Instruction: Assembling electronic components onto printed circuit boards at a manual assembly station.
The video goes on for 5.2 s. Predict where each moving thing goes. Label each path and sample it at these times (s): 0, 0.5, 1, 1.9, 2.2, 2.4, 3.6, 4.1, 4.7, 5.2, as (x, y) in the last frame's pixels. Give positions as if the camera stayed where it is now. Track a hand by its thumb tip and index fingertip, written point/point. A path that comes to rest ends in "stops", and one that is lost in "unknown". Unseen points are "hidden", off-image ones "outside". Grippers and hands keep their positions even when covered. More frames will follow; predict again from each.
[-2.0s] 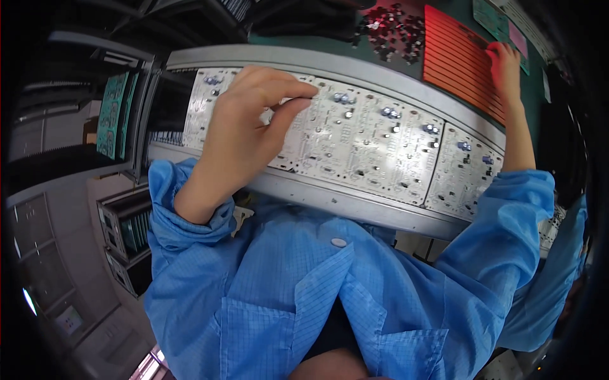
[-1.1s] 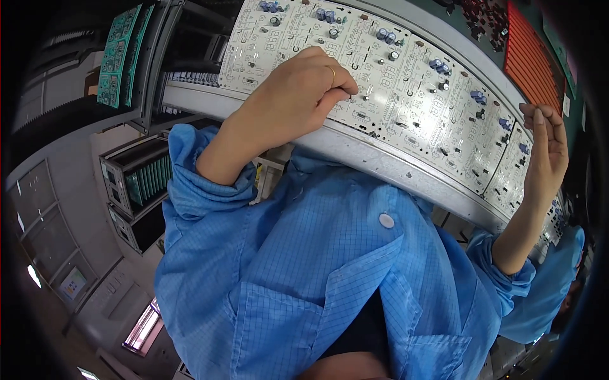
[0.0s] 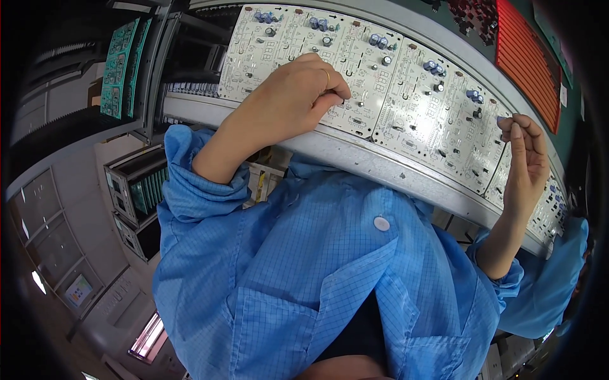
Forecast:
small black component: hidden hidden hidden (386, 39) (303, 105) (302, 124) hidden hidden hidden hidden
tiny dark chip: (504, 123) (498, 121) (506, 120) (441, 83) (407, 64) (405, 66) (412, 76) (414, 81) hidden hidden
left hand: (337, 100)/(342, 96) (347, 106)/(350, 98) (448, 15)/(438, 10) (378, 45)/(384, 32) (293, 112)/(298, 101) (293, 127)/(297, 118) (309, 136)/(320, 124) (307, 139)/(318, 132) (303, 132)/(309, 125) (327, 115)/(335, 106)
right hand: (516, 131)/(513, 114) (506, 127)/(506, 112) (513, 128)/(516, 117) (449, 92)/(452, 79) (416, 71)/(414, 62) (415, 72)/(415, 64) (422, 86)/(422, 74) (424, 91)/(420, 79) (550, 81)/(551, 74) (558, 83)/(556, 73)

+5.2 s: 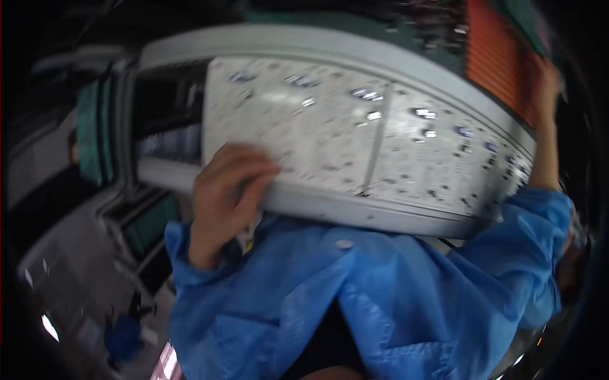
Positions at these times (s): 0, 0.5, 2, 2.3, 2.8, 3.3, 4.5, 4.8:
small black component: hidden hidden hidden hidden hidden hidden (436, 86) (310, 170)
tiny dark chip: hidden hidden (500, 122) (500, 128) (509, 130) (506, 131) (490, 112) (412, 112)
left hand: (266, 174)/(270, 166) (287, 148)/(294, 142) (295, 156)/(303, 144) (301, 151)/(310, 140) (425, 33)/(417, 33) (431, 30)/(421, 25) (414, 89)/(418, 82) (296, 173)/(302, 162)

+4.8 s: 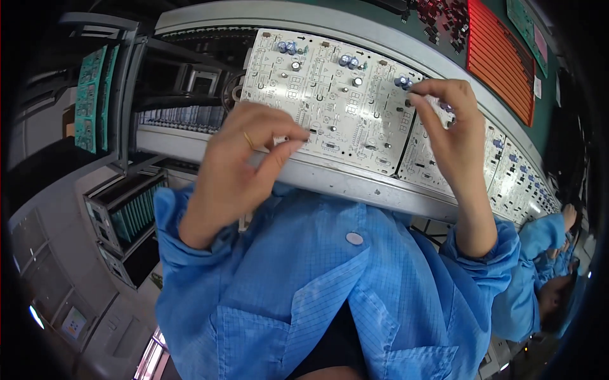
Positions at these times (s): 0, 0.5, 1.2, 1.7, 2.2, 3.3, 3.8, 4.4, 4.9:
small black component: (306, 139) hidden hidden hidden hidden (278, 120) (285, 119) (292, 115) (292, 120)
tiny dark chip: (410, 93) (376, 83) (381, 87) (382, 88) hidden hidden hidden hidden hidden
tiny dark chip: hidden hidden hidden hidden hidden hidden (519, 125) (501, 129) (468, 122)
left hand: (291, 142)/(299, 130) (291, 162)/(297, 153) (293, 167)/(302, 156) (292, 169)/(303, 159) (282, 168)/(292, 162) (268, 124)/(274, 116) (277, 118)/(286, 112) (285, 113)/(291, 108) (284, 123)/(292, 114)
right hand: (419, 100)/(420, 88) (387, 92)/(385, 82) (392, 96)/(390, 86) (394, 98)/(391, 87) (476, 92)/(472, 75) unknown

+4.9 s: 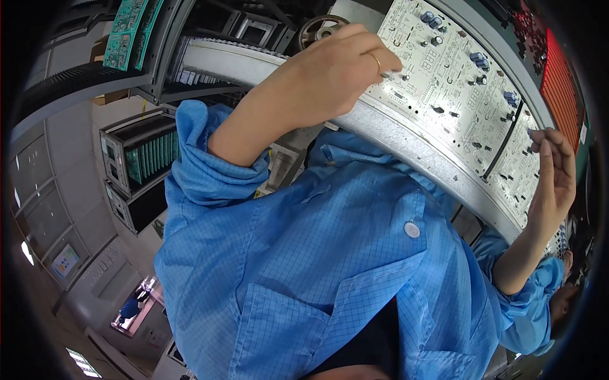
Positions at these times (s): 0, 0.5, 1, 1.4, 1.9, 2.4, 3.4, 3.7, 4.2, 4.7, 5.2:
white circuit board panel: (452, 90) (452, 90) (452, 90) (452, 90) (452, 90) (427, 73) (468, 86) stops
tiny dark chip: (540, 139) (486, 68) (451, 53) (452, 57) (453, 59) hidden hidden hidden hidden hidden hidden
left hand: (380, 74)/(392, 68) (331, 61)/(350, 46) (336, 80)/(363, 64) (341, 92)/(368, 71) (342, 99)/(368, 76) (325, 76)/(346, 50) (286, 48)/(267, 21) (340, 53)/(292, 17) (315, 39)/(275, 23) (316, 38)/(291, 25) (319, 42)/(288, 26)
right hand: (547, 149)/(546, 129) (490, 78)/(493, 68) (462, 65)/(463, 52) (465, 70)/(464, 57) (462, 73)/(464, 59) (470, 69)/(454, 44) (584, 207)/(584, 204) (573, 223)/(573, 217) (586, 181)/(585, 176) (584, 180)/(584, 175) (585, 192)/(586, 188)

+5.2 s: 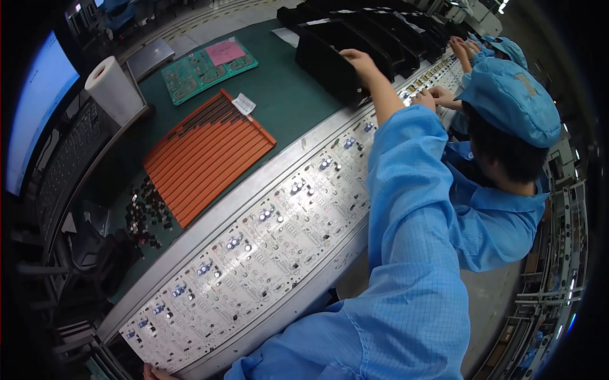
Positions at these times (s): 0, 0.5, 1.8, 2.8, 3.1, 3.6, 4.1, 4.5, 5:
green disc component: hidden hidden (263, 175) (264, 195) (267, 197) hidden hidden hidden hidden
green disc component: hidden hidden (217, 306) (216, 309) (215, 309) (220, 307) (224, 258) (230, 221) (232, 221)
left hand: (150, 364)/(143, 360) (147, 375)/(138, 369) (201, 298)/(212, 287) (198, 301)/(214, 286) (195, 302)/(213, 286) (192, 297)/(216, 278) (190, 302)/(215, 284) unknown
right hand: (341, 56)/(337, 53) (372, 29)/(368, 27) (266, 183)/(260, 177) (269, 190)/(261, 188) (274, 190)/(264, 191) (233, 295)/(212, 291) (231, 288)/(213, 290) (234, 219)/(230, 213) (235, 217)/(230, 211)

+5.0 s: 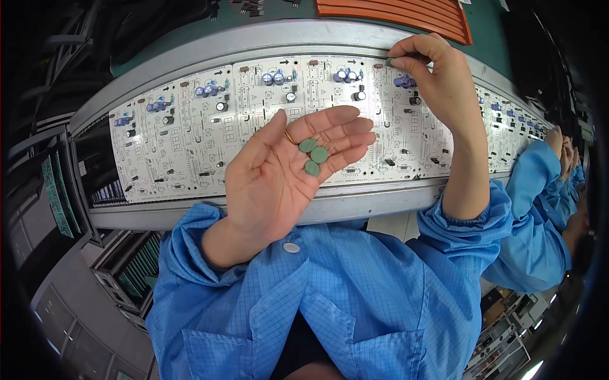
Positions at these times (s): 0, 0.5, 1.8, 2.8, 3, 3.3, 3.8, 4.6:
green disc component: (308, 142) (302, 141) (332, 55) (304, 63) hidden hidden hidden hidden
green disc component: (319, 152) (313, 152) hidden (314, 79) (290, 51) (267, 56) (271, 56) (221, 82)
green disc component: (312, 165) (308, 166) hidden (305, 175) (301, 183) (295, 181) (294, 181) hidden
right hand: (398, 60)/(396, 51) (401, 65)/(393, 49) (345, 55)/(336, 45) (330, 103)/(316, 84) (305, 58)/(298, 41) (282, 51)/(276, 40) (289, 49)/(279, 42) (262, 166)/(231, 157)

